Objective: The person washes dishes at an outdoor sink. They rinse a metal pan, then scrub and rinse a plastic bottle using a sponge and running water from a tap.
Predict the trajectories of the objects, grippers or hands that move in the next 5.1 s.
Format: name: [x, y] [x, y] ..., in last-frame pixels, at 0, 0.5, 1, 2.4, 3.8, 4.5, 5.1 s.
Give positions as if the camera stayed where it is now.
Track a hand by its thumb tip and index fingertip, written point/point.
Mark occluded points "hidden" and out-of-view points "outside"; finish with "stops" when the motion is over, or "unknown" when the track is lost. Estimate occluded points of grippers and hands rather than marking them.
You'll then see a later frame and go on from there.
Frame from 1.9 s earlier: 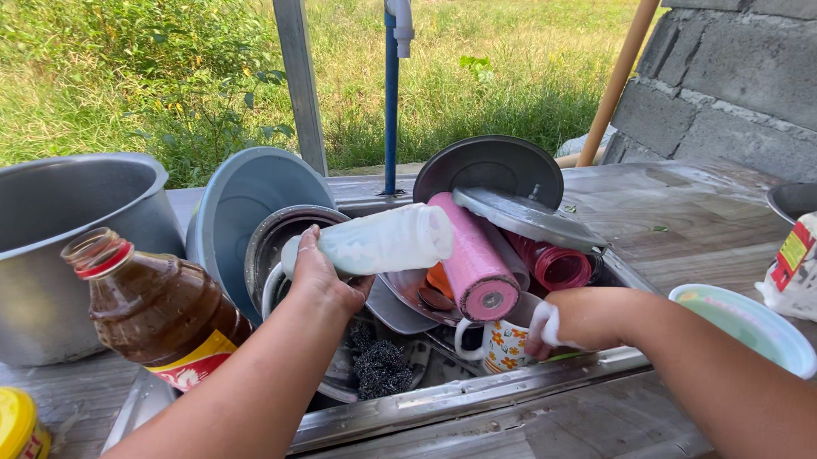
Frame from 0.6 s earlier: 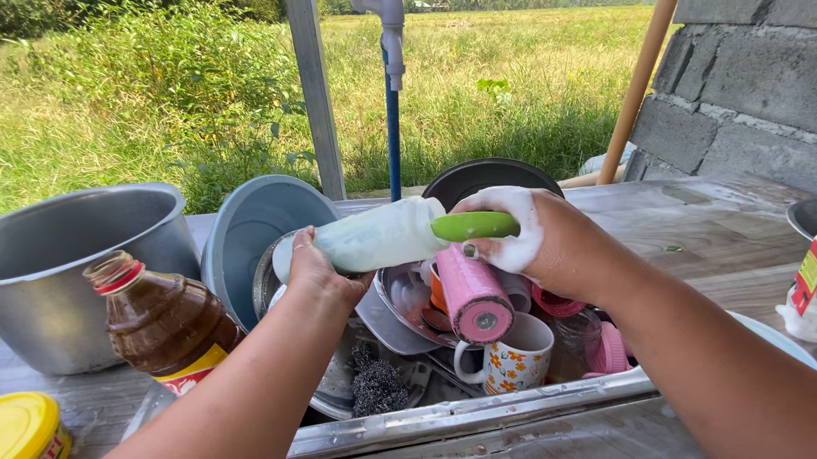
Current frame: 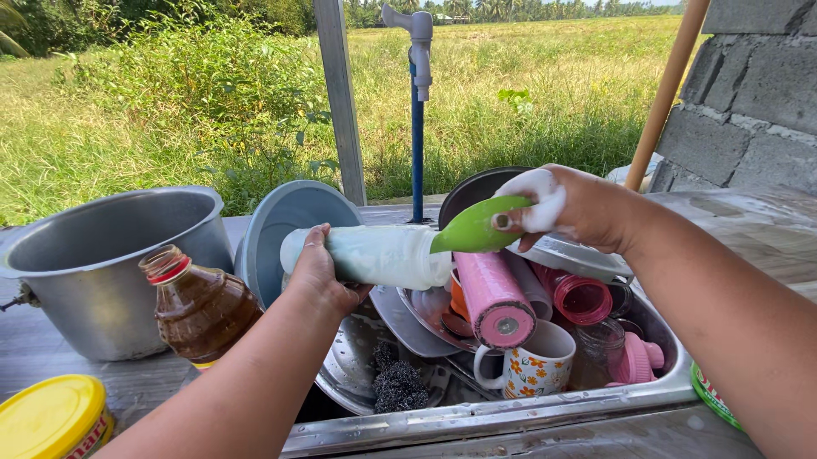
translucent white plastic bottle: [368, 255] [356, 247] [359, 243] [366, 228] [360, 219] [338, 224] [350, 225]
green plastic rice paddle: [460, 235] [475, 248] [467, 252] [453, 242] [467, 261] [457, 257] [444, 235]
teal green sponge: [347, 256] [342, 244] [356, 239] [332, 218] [372, 219] [363, 218] [355, 223]
left hand: [325, 222]/[343, 236] [305, 215]/[339, 225] [346, 221]/[376, 226] [375, 197]/[403, 204] [334, 197]/[366, 212] [340, 194]/[355, 195] [352, 196]/[374, 201]
right hand: [496, 224]/[488, 223] [521, 236]/[503, 234] [513, 245]/[496, 240] [496, 242]/[483, 240] [534, 272]/[511, 275] [528, 265]/[505, 267] [485, 234]/[475, 242]

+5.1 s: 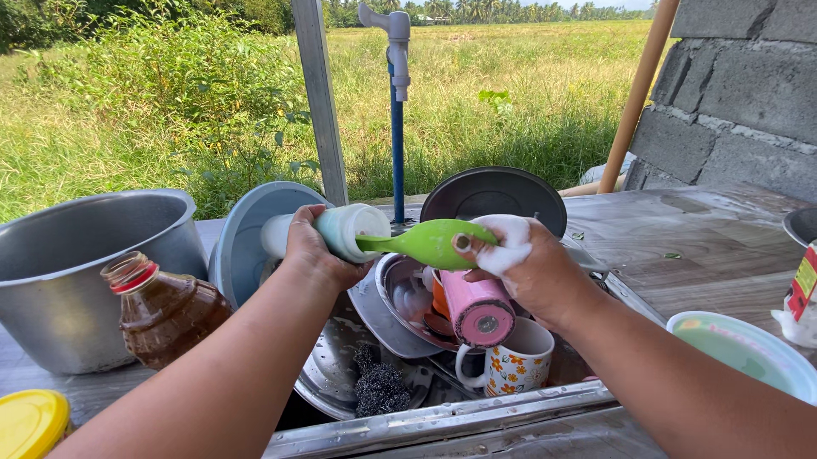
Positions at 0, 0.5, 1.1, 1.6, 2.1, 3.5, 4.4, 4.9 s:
translucent white plastic bottle: [327, 233] [346, 232] [347, 222] [343, 221] [325, 217] [355, 244] [345, 236] [399, 302]
green plastic rice paddle: [419, 242] [412, 254] [425, 231] [437, 246] [430, 240] [434, 378] stops
teal green sponge: [332, 231] [310, 221] [320, 214] [339, 215] [348, 214] [401, 261] [487, 241] [364, 272]
left hand: [329, 204]/[351, 209] [344, 206]/[369, 215] [357, 197]/[393, 210] [348, 182]/[370, 209] [310, 184]/[339, 193] [347, 212]/[365, 225] [333, 197]/[362, 219] [382, 246]/[429, 269]
right hand: [458, 240]/[449, 248] [438, 266]/[431, 254] [451, 249]/[447, 250] [478, 240]/[462, 233] [491, 235]/[473, 234] [433, 259]/[432, 265] [507, 204]/[478, 202] [359, 251]/[383, 251]

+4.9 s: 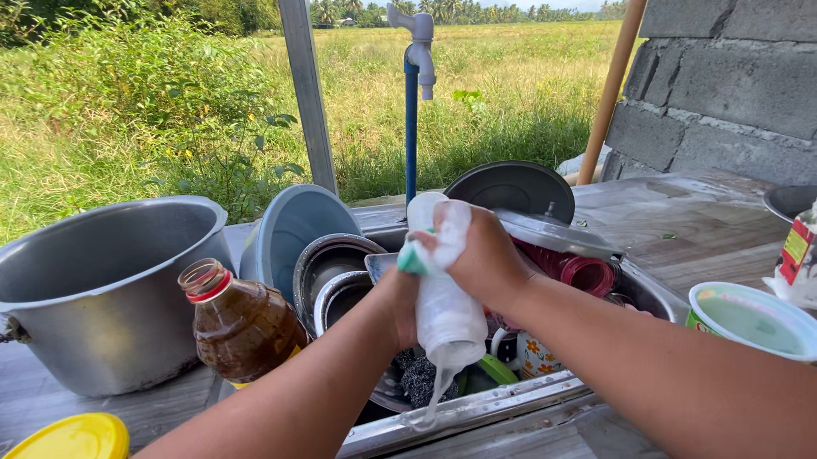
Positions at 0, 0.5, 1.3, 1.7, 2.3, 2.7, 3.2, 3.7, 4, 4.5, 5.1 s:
translucent white plastic bottle: [444, 283] [429, 262] [456, 232] [435, 239] [450, 263] [446, 273] [453, 281] [422, 285] [423, 283] [419, 261] [568, 161]
teal green sponge: [419, 255] [424, 235] [515, 234] [499, 281] [462, 235] [439, 234] [503, 170] [459, 188] [480, 173] [488, 166] [634, 168]
left hand: [423, 230]/[470, 249] [430, 225]/[462, 235] [427, 289]/[437, 208] [398, 201]/[422, 196] [423, 212]/[479, 230] [442, 233]/[478, 250] [479, 284]/[444, 234] [452, 301]/[415, 224] [458, 295]/[437, 226] [459, 272]/[420, 204] [579, 119]/[555, 122]
right hand: [414, 235]/[435, 233] [420, 244]/[416, 226] [477, 190]/[447, 212] [473, 225]/[446, 208] [451, 225]/[443, 212] [434, 242]/[418, 225] [474, 182]/[474, 182] [445, 204]/[446, 206] [460, 185]/[459, 198] [464, 174]/[457, 174] [567, 195]/[572, 140]

